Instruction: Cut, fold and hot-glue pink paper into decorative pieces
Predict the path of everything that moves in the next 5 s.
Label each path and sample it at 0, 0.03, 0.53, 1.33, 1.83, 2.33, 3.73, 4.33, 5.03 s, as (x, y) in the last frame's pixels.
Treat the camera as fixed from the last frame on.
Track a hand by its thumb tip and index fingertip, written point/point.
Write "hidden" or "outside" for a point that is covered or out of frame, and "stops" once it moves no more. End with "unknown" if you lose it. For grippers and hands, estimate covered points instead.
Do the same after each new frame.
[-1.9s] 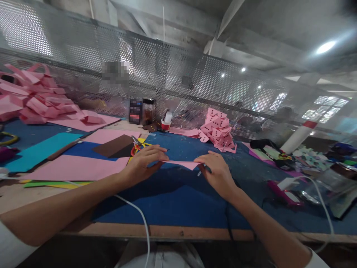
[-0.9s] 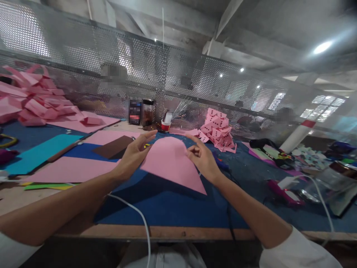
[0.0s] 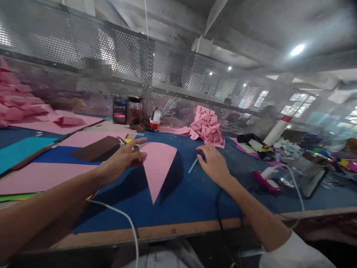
pink paper triangle: (158, 165) (157, 165) (157, 172) (158, 172) (168, 173) (171, 178) (166, 174) stops
blue hot glue gun: (203, 155) (204, 153) (209, 156) (210, 157) (210, 157) (207, 154) (215, 160) stops
left hand: (149, 153)/(149, 140) (149, 153)/(148, 140) (152, 159)/(157, 153) (153, 159)/(154, 156) (156, 187)/(157, 188) (156, 187)/(156, 191) (155, 188)/(152, 190) (150, 188)/(149, 190) (143, 188)/(142, 189)
right hand: (200, 156)/(197, 150) (203, 155)/(202, 150) (214, 161)/(215, 157) (184, 172)/(180, 173) (178, 186)/(179, 186) (207, 158)/(211, 157) (173, 190)/(174, 188) (174, 186)/(175, 187) (175, 186)/(175, 187)

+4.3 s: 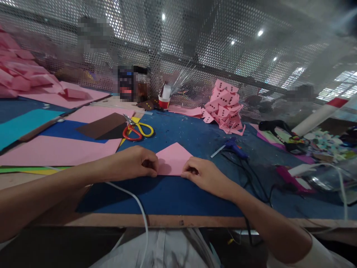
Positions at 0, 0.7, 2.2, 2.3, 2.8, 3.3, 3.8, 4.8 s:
left hand: (156, 174)/(155, 174) (149, 173)/(148, 173) (158, 172)/(156, 172) (157, 171)/(155, 172) (160, 171)/(153, 172) (156, 171)/(153, 172) (161, 171)/(155, 172) (165, 171)/(154, 172)
right hand: (183, 174)/(184, 175) (184, 174)/(185, 175) (175, 177)/(177, 175) (172, 176)/(174, 175) (173, 173)/(175, 174) (174, 174)/(175, 174) (173, 173)/(175, 174) (186, 175)/(188, 175)

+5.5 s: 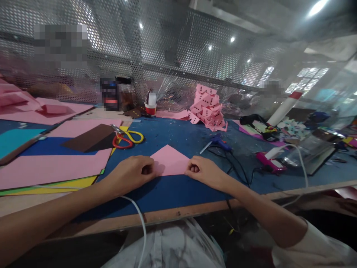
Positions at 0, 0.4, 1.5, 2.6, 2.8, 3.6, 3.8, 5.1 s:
right hand: (187, 173)/(189, 173) (191, 172)/(193, 173) (196, 171)/(197, 172) (190, 171)/(193, 171) (194, 171)/(197, 171) (199, 169)/(202, 170) (199, 168)/(202, 170) (206, 170)/(206, 171)

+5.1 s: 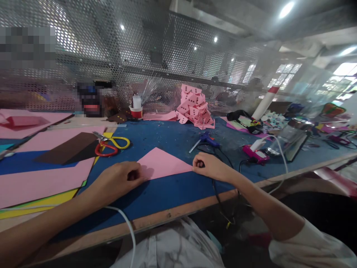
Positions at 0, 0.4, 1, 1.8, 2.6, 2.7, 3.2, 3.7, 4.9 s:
pink paper triangle: (160, 165) (160, 164) (159, 164) (150, 166) (149, 166) (149, 166) stops
left hand: (144, 178)/(134, 181) (144, 177)/(135, 180) (146, 177)/(135, 181) (133, 182)/(132, 183) (131, 177)/(123, 184) (130, 178)/(123, 184) (121, 180)/(113, 186) (117, 181)/(108, 186) (109, 185)/(105, 182)
right hand: (195, 168)/(196, 169) (197, 167)/(197, 168) (195, 161)/(193, 160) (155, 177)/(158, 176) stops

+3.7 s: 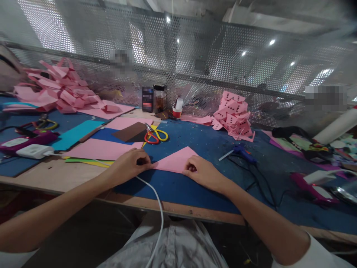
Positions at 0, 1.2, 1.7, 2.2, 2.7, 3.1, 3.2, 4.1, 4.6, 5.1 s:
left hand: (156, 164)/(149, 166) (150, 165)/(148, 162) (163, 168)/(162, 168) (164, 166)/(162, 167) (171, 167)/(166, 169) (168, 167)/(166, 168) (166, 167)/(165, 168) (153, 165)/(153, 165) (163, 169)/(169, 169) (169, 170)/(174, 172)

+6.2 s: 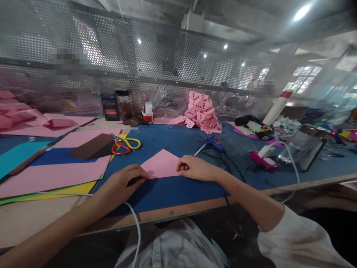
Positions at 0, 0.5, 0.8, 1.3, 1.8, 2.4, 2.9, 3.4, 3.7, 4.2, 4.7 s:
left hand: (146, 179)/(149, 180) (145, 179)/(150, 177) (146, 180)/(150, 178) (148, 178)/(150, 178) (148, 176)/(150, 178) (147, 176)/(148, 180) (149, 180)/(150, 181) (150, 178)/(149, 179) (151, 176)/(150, 176) (148, 176)/(146, 177) (141, 177)/(140, 178)
right hand: (185, 172)/(179, 172) (196, 170)/(192, 168) (203, 164)/(199, 164) (191, 172)/(190, 172) (189, 174)/(188, 172) (185, 173)/(185, 172) (185, 175)/(185, 176) (185, 174)/(186, 176) stops

